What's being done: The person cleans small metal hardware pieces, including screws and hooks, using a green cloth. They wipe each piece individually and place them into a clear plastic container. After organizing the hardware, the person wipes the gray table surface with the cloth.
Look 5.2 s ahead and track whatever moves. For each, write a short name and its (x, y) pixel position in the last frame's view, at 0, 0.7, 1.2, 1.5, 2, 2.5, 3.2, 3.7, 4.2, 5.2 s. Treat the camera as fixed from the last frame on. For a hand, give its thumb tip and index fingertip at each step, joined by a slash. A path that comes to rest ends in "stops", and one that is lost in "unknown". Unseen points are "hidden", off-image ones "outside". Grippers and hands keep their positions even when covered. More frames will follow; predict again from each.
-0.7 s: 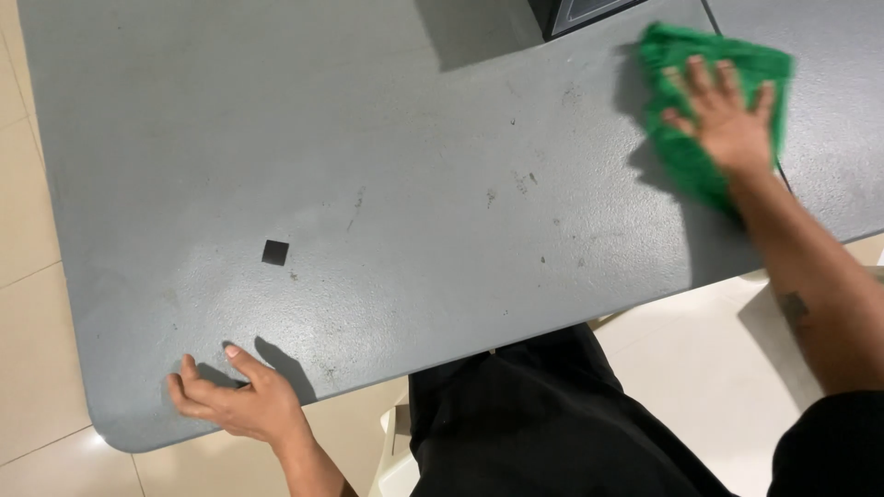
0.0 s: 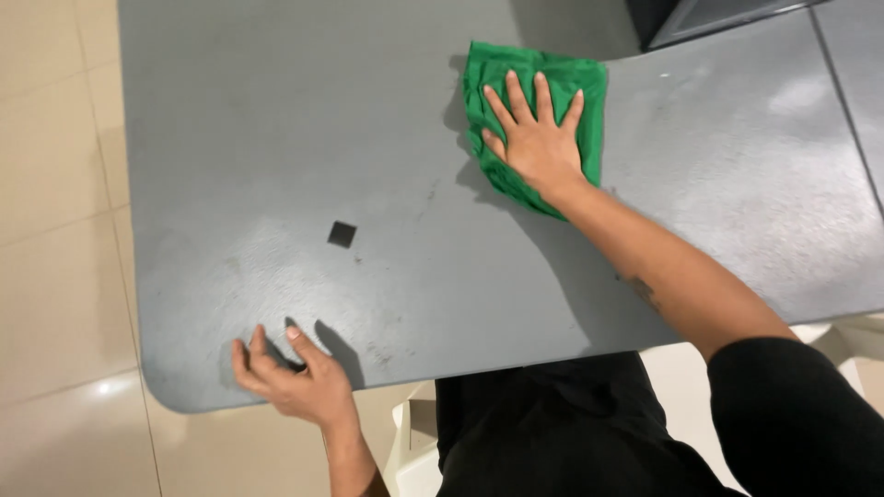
green cloth: (536, 124) (477, 91) (437, 133) (470, 127) (548, 216) (652, 162) (267, 297) (314, 204) (588, 5) outside
small black square piece: (343, 235) (343, 235) (380, 224) (375, 225) hidden hidden (196, 354) (166, 428) (176, 396) (178, 327)
left hand: (287, 331)/(257, 332) (308, 325)/(283, 317) (395, 234)/(382, 203) (397, 236)/(388, 210) (345, 264)/(327, 234) (178, 326)/(158, 318) (203, 346)/(187, 342) (172, 427)/(148, 431) (183, 384)/(169, 368) (203, 342)/(192, 328)
right hand: (488, 139)/(491, 91) (421, 104)/(420, 54) (392, 151)/(379, 111) (428, 148)/(414, 108) (519, 246)/(490, 205) (600, 180)/(596, 132) (241, 349)/(208, 318) (284, 234)/(257, 202) (545, 8)/outside outside

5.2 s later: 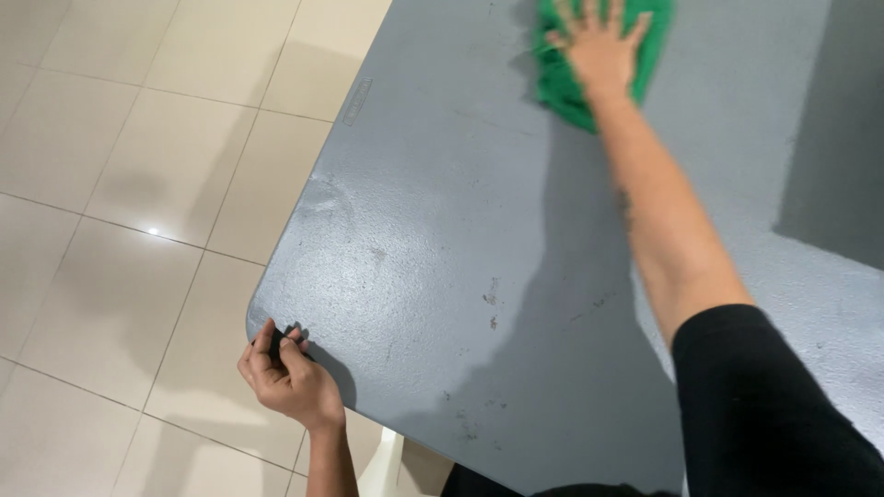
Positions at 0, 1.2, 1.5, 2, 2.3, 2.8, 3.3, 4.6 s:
green cloth: (601, 48) (646, 207) (847, 338) outside outside (607, 316) (391, 324) (603, 40)
small black square piece: (279, 344) (235, 364) (233, 364) (234, 359) (232, 358) (239, 365) stops
left hand: (280, 342)/(276, 322) (264, 360)/(213, 348) (259, 362)/(210, 352) (260, 361)/(213, 346) (256, 355)/(211, 342) (264, 362)/(221, 349) (260, 353)/(219, 347) (274, 361)/(225, 351)
right hand: (550, 37)/outside (598, 206)/(603, 159) (784, 328)/(795, 270) outside (820, 413)/(859, 370) (559, 316)/(556, 270) (360, 359)/(335, 320) (556, 26)/outside

